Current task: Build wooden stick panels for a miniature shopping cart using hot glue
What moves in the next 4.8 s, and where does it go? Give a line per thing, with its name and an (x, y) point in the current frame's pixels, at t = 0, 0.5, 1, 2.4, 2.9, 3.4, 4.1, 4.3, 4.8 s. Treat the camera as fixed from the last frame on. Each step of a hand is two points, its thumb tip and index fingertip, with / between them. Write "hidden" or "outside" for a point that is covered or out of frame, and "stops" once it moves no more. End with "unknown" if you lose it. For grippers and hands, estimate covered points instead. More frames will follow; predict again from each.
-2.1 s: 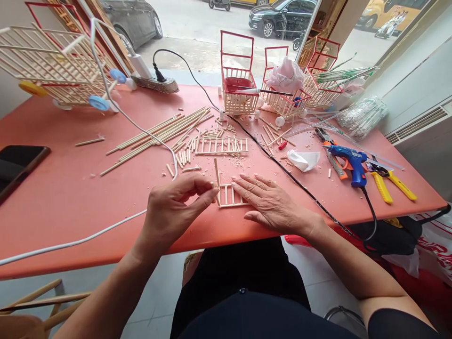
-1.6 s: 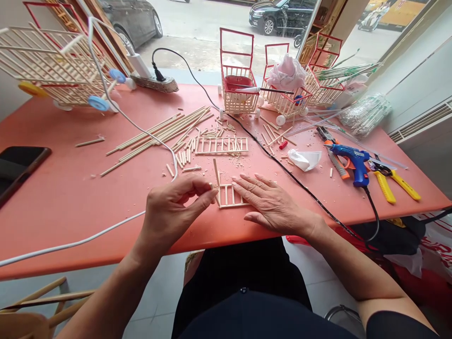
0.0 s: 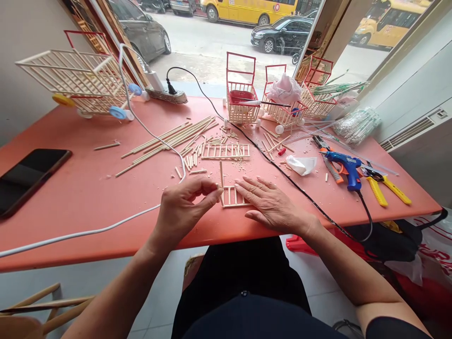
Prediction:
wooden stick panel with upright posts: (239, 196) (238, 195) (238, 195) (238, 195) (237, 190) (236, 182) stops
left hand: (221, 190)/(217, 193) (221, 191)/(217, 193) (221, 191)/(217, 193) (221, 193)/(218, 196) (224, 188)/(217, 194) (225, 178)/(219, 185) (224, 180)/(218, 184) (222, 178)/(218, 181) (223, 176)/(220, 183)
right hand: (243, 215)/(233, 186) (243, 215)/(232, 186) (243, 215)/(232, 187) (247, 202)/(238, 192) (246, 198)/(237, 188) (244, 189)/(236, 181) stops

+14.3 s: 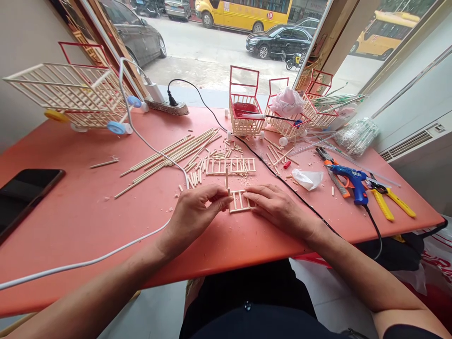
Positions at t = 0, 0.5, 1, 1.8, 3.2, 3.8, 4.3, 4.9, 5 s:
wooden stick panel with upright posts: (243, 201) (243, 201) (242, 201) (243, 201) (246, 199) (246, 198) (245, 191) (237, 190) (237, 190)
left hand: (230, 197)/(228, 207) (230, 197)/(229, 207) (231, 197)/(228, 208) (232, 199)/(228, 206) (208, 183)/(210, 183) (211, 186)/(213, 187) (221, 189)/(219, 199) stops
right hand: (253, 208)/(243, 197) (253, 208)/(242, 197) (253, 208)/(241, 197) (253, 208)/(240, 197) (257, 204)/(260, 205) (260, 200)/(265, 207) (260, 196)/(262, 200) (260, 194)/(257, 200) (259, 193)/(256, 200)

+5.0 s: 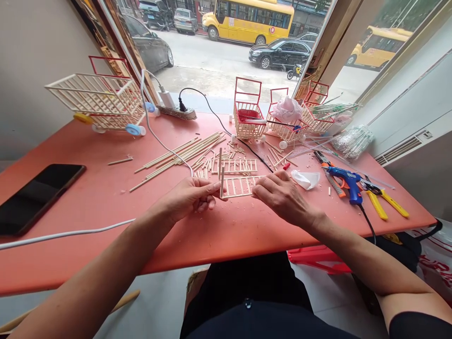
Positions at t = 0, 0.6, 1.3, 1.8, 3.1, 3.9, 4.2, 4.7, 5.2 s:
wooden stick panel with upright posts: (240, 186) (237, 187) (235, 181) (235, 179) (218, 156) (209, 149) (209, 148) (202, 143) (206, 147)
pale pink cloth: (287, 112) (287, 112) (287, 112) (287, 112) (322, 66) (260, 206) (248, 206) (262, 161) (263, 191)
flat ladder-like wooden stick panel: (234, 166) (234, 166) (234, 166) (234, 166) (234, 166) (234, 166) (234, 166) (248, 146) (243, 144)
left hand: (226, 186)/(223, 195) (224, 185)/(224, 191) (223, 182)/(222, 184) (223, 179)/(225, 179) (198, 162)/(197, 163) (186, 156)/(191, 155) (187, 155)/(190, 155) (179, 151)/(180, 152) (184, 153)/(185, 156)
right hand: (260, 190)/(258, 197) (257, 189)/(254, 197) (256, 185)/(254, 190) (252, 184)/(252, 188) (349, 34)/(317, 71) (232, 250)/(228, 237) (215, 240)/(204, 239) (218, 160)/(216, 162) (240, 218)/(225, 219)

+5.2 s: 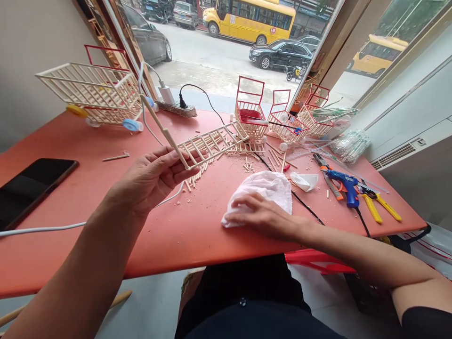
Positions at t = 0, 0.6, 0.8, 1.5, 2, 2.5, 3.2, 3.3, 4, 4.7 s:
wooden stick panel with upright posts: (208, 147) (207, 143) (208, 144) (211, 148) (231, 166) (240, 183) (241, 197) (241, 197) stops
pale pink cloth: (264, 193) (260, 164) (235, 189) (303, 114) (297, 122) stops
left hand: (186, 152)/(187, 155) (184, 152)/(181, 157) (186, 154)/(183, 157) (187, 156)/(187, 158) (211, 171)/(207, 173) (225, 181)/(225, 183) (224, 192)/(215, 200) (219, 192)/(213, 198) (217, 199)/(217, 194) (225, 206)/(219, 208)
right hand: (240, 220)/(225, 220) (235, 178)/(222, 179) (211, 221)/(198, 225) (317, 82)/(323, 74) (304, 107)/(304, 102) (249, 199)/(242, 167) (253, 204)/(247, 190) (253, 205)/(248, 192) stops

